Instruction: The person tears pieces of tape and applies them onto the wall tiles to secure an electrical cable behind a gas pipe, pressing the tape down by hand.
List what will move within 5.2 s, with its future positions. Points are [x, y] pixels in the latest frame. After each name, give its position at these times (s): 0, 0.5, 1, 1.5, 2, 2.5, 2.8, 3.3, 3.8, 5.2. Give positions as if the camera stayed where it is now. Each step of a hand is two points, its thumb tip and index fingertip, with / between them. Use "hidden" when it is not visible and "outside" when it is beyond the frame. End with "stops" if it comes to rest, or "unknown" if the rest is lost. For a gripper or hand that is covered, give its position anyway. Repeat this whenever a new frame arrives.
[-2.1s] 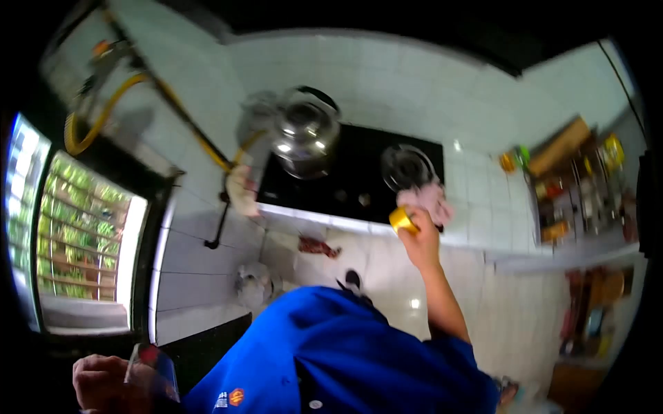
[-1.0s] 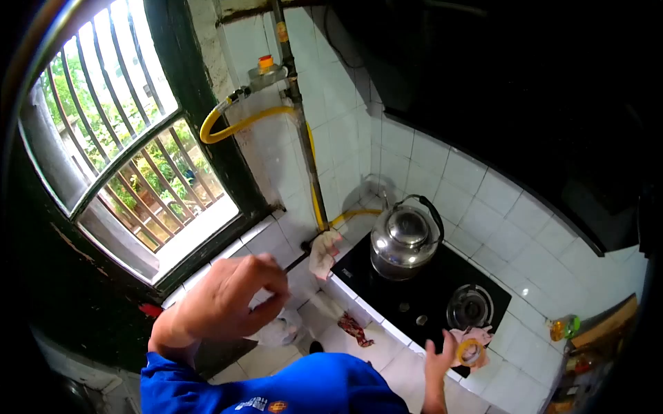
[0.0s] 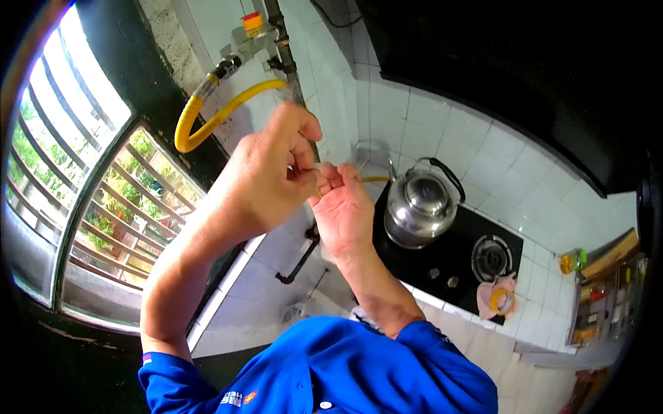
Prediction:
strip of clear tape: [325, 180] [338, 67] [344, 20] [359, 16] hidden hidden hidden hidden hidden hidden
black electrical cable: [337, 26] [337, 26] [337, 26] [335, 15] stops
left hand: [305, 174]/[307, 137] [331, 67]/[335, 28] [340, 87]/[341, 72] [354, 60]/[350, 51] [358, 55]/[355, 49] [361, 69]/[353, 58] [361, 74]/[353, 64] [355, 80]/[353, 67] [349, 88]/[351, 71] [335, 104]/[338, 85]
right hand: [346, 172]/[342, 171] [346, 57]/[342, 57] [355, 20]/[354, 14] [361, 6]/[359, 4] outside outside stops

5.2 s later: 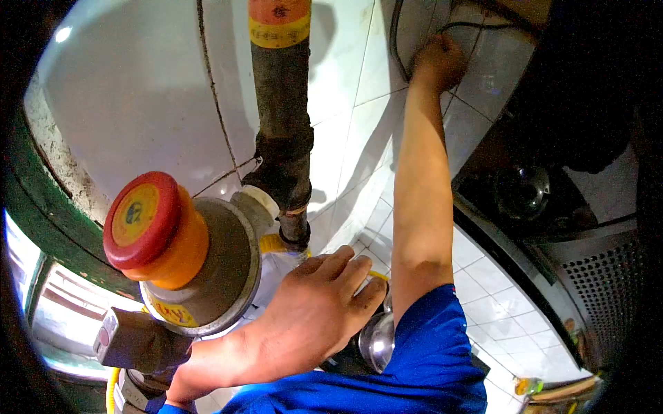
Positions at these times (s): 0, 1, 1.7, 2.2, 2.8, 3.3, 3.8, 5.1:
left hand: [354, 316]/[373, 284] [344, 325]/[362, 297] [299, 344]/[309, 329] [262, 351]/[270, 338] [256, 353]/[259, 340] [260, 356]/[263, 345] [257, 359]/[260, 348] [254, 363]/[257, 355]

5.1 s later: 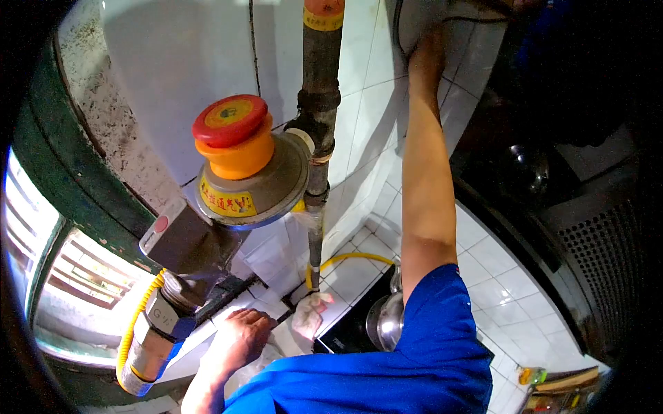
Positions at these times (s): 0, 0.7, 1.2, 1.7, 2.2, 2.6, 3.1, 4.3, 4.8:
black electrical cable: [407, 58] [411, 59] [426, 62] [413, 58] [406, 70] [402, 65] [405, 64] hidden [430, 41]
left hand: [267, 335]/[271, 327] [268, 332]/[274, 325] [269, 336]/[273, 329] [264, 340]/[268, 333] [260, 342]/[266, 334] [262, 343]/[266, 337] [264, 343]/[270, 336] [250, 361]/[252, 351] [248, 361]/[252, 351]
right hand: [426, 34]/[438, 25] [418, 32]/[427, 18] [422, 30]/[433, 18] [428, 30]/[437, 24] [432, 40]/[439, 32] [422, 37]/[435, 30] [422, 32]/[434, 23] [428, 18]/[439, 15] [425, 26]/[436, 22]

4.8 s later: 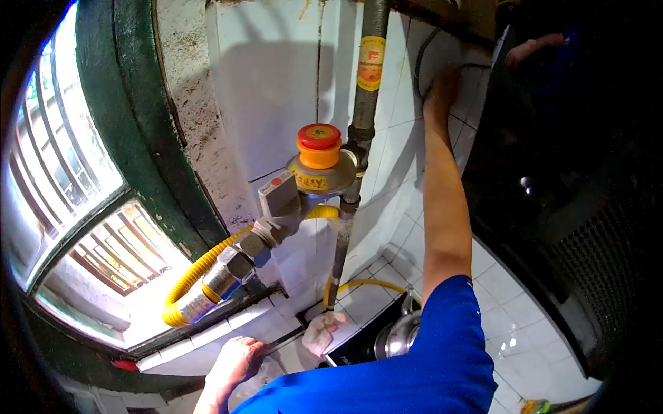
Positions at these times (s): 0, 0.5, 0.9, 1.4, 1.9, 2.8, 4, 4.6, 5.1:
left hand: [262, 358]/[268, 349] [259, 363]/[265, 355] [262, 361]/[265, 356] [258, 365]/[265, 360] [237, 390]/[242, 385] outside outside outside outside
right hand: [444, 72]/[453, 67] [402, 69]/[403, 59] [402, 71]/[409, 56] [396, 75]/[412, 49] [386, 202]/[414, 171] outside outside outside outside

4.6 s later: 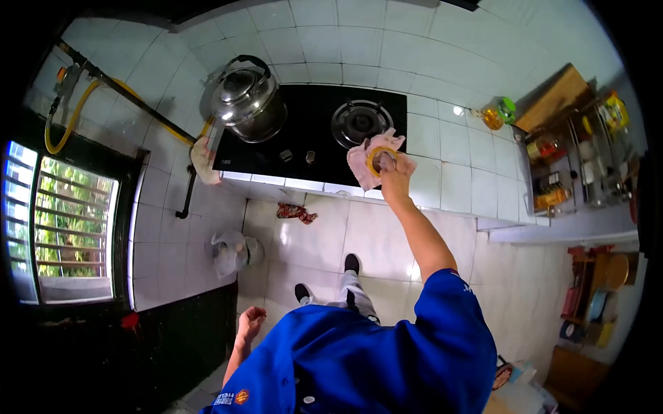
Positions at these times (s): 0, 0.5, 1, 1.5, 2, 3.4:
yellow tape roll: [382, 161] [371, 203] [364, 298] [415, 410] outside hidden
pink cloth: [375, 158] [375, 158] [375, 158] [375, 158] [375, 158] [449, 207]
left hand: [263, 319]/[264, 315] [295, 265]/[294, 257] [333, 302]/[349, 271] [352, 355]/[366, 349] [395, 378]/[404, 371] [439, 212]/[451, 194]
right hand: [385, 177]/[384, 170] [377, 221]/[375, 216] [337, 317]/[350, 316] [407, 405]/[409, 404] outside [446, 206]/[449, 200]

